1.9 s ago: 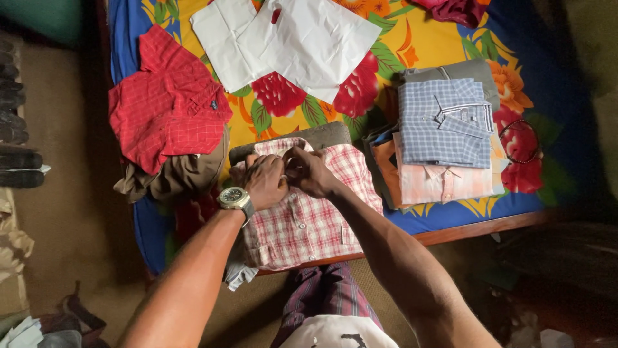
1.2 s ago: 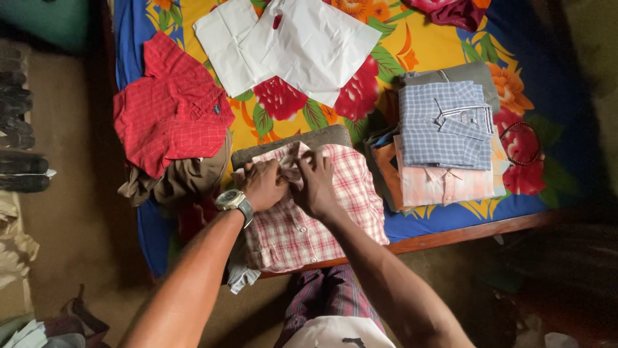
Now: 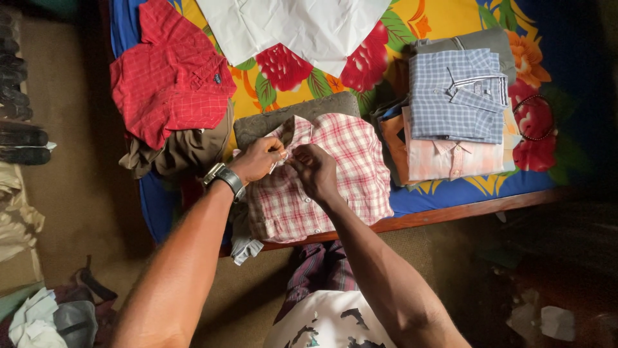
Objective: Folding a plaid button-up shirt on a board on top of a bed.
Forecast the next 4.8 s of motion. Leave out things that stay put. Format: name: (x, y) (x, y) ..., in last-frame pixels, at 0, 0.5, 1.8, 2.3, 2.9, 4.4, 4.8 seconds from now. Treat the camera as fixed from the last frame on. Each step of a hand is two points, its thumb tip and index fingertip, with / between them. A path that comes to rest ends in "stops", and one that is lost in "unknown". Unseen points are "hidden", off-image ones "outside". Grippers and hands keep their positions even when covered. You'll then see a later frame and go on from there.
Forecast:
red and white plaid button-up shirt: (313, 182) (314, 180) (317, 179) (314, 186) (314, 191) (322, 194) (338, 196)
left hand: (285, 153)/(282, 157) (287, 157)/(284, 160) (288, 165)/(288, 159) (270, 168)/(269, 159) (251, 178)/(249, 165) (278, 222)/(275, 215) (298, 253)/(305, 244)
right hand: (289, 162)/(295, 156) (293, 161)/(297, 158) (296, 169)/(294, 171) (334, 194)/(330, 194) (384, 224)/(386, 224) (317, 235)/(329, 221) (305, 239)/(312, 222)

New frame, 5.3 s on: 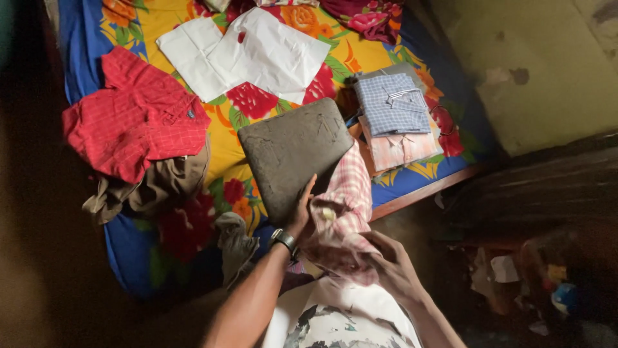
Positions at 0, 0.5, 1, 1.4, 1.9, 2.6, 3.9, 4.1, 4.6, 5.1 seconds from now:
red and white plaid button-up shirt: (342, 220) (388, 256) (422, 267) (369, 277) (338, 263) (325, 285) (286, 168) (281, 167) (288, 175) (305, 172)
left hand: (317, 203)/(314, 177) (333, 228)/(336, 221) (342, 290)/(339, 285) (310, 287)/(302, 284) (257, 299)/(255, 294) (236, 309)/(234, 299) (258, 259)/(239, 250) (254, 249)/(248, 256) (263, 258)/(255, 258) (280, 279)/(270, 273)
right hand: (363, 255)/(355, 241) (433, 267)/(427, 256) (473, 240)/(461, 230) (444, 209)/(436, 206) (420, 208)/(418, 209) (418, 232)/(415, 227) (364, 196)/(361, 193) (357, 215)/(350, 204) (370, 215)/(369, 205) (369, 242)/(365, 229)

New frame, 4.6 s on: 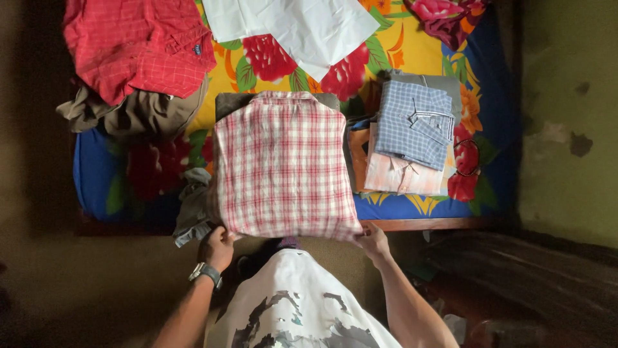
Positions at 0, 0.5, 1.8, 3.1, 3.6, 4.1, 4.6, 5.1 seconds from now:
red and white plaid button-up shirt: (284, 166) (303, 170) (303, 170) (303, 170) (303, 157) (299, 157) (302, 154) (306, 158)
left hand: (231, 235)/(223, 231) (242, 258)/(234, 248) (267, 336)/(267, 331) (258, 269)/(256, 263) (285, 261)/(282, 256) (309, 253)/(306, 245) (338, 239)/(336, 231) (362, 213)/(354, 191)
right hand: (353, 237)/(357, 225) (341, 261)/(343, 244) (340, 316)/(340, 312) (365, 219)/(361, 213) (351, 143)/(361, 124) (348, 160)/(351, 145) (367, 168)/(369, 162) (362, 188)/(363, 169)

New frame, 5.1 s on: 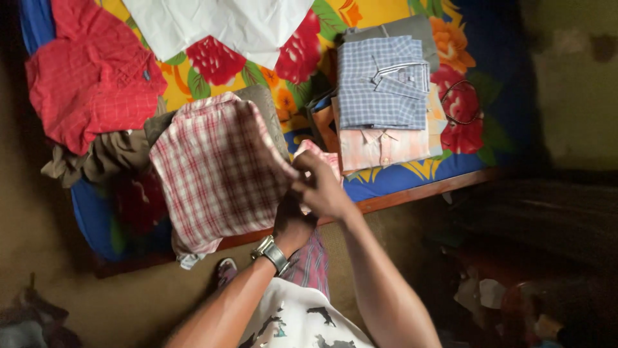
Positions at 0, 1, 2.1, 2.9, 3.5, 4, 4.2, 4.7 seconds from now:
red and white plaid button-up shirt: (224, 174) (211, 175) (221, 174) (215, 182) (198, 178) (190, 169) (193, 172) (198, 175)
left hand: (318, 210)/(305, 187) (237, 219)/(220, 240) (192, 214)/(193, 218) (187, 154)/(176, 140) (188, 133)/(180, 121) (197, 127)/(194, 119) (205, 122)/(207, 122) (199, 113)/(201, 113)
right hand: (298, 187)/(293, 166) (265, 244)/(273, 243) (253, 257)/(254, 251) (282, 255)/(290, 248) (288, 239)/(286, 232) (280, 218)/(274, 218) (274, 215)/(269, 224) (283, 226)/(283, 230)

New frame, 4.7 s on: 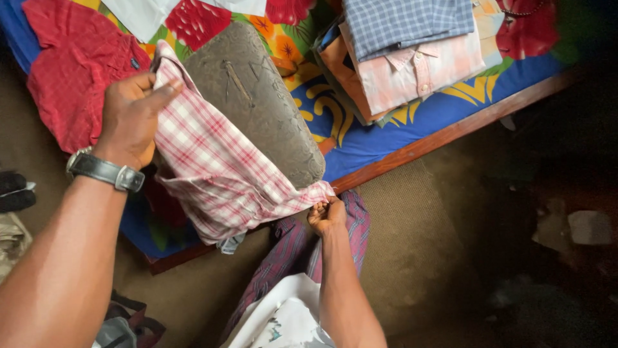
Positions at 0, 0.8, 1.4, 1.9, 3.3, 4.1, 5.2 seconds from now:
red and white plaid button-up shirt: (214, 162) (237, 177) (221, 172) (214, 170) (194, 165) (211, 164) (175, 170)
left hand: (180, 87)/(183, 87) (225, 43)/(217, 36) (272, 121)/(295, 126) (267, 124)/(280, 126) (272, 169)/(266, 170) (301, 209)/(299, 212) (241, 166)/(242, 171)
right hand: (327, 197)/(327, 202) (362, 227)/(355, 235) (330, 203)/(327, 182) (324, 216)/(323, 205) (313, 150)/(322, 143) (340, 183)/(345, 184) (263, 70)/(268, 65)

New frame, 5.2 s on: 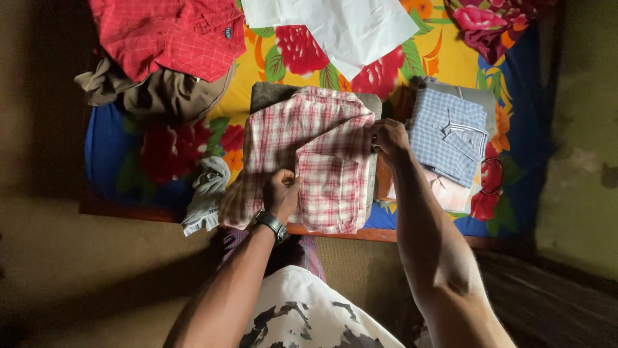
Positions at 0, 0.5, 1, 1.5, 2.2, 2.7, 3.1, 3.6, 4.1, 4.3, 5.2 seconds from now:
red and white plaid button-up shirt: (307, 159) (310, 164) (306, 178) (306, 178) (302, 174) (286, 182) (294, 179) (293, 185) (287, 205) (299, 190) (366, 179)
left hand: (301, 176)/(295, 179) (308, 168)/(303, 170) (236, 211)/(234, 212) (242, 244)/(238, 233) (256, 216)/(252, 218) (260, 240)/(261, 226) (225, 206)/(218, 185) (209, 184)/(207, 183) (239, 207)/(242, 200) (234, 211)/(235, 196) (294, 245)/(288, 251)
right hand: (368, 126)/(371, 125) (383, 116)/(380, 111) (363, 227)/(370, 210) (309, 298)/(311, 283) (253, 262)/(260, 244) (262, 206)/(267, 205) (259, 211)/(264, 210) (266, 216)/(279, 209) (239, 230)/(258, 209) (278, 212)/(283, 193) (348, 212)/(343, 197)

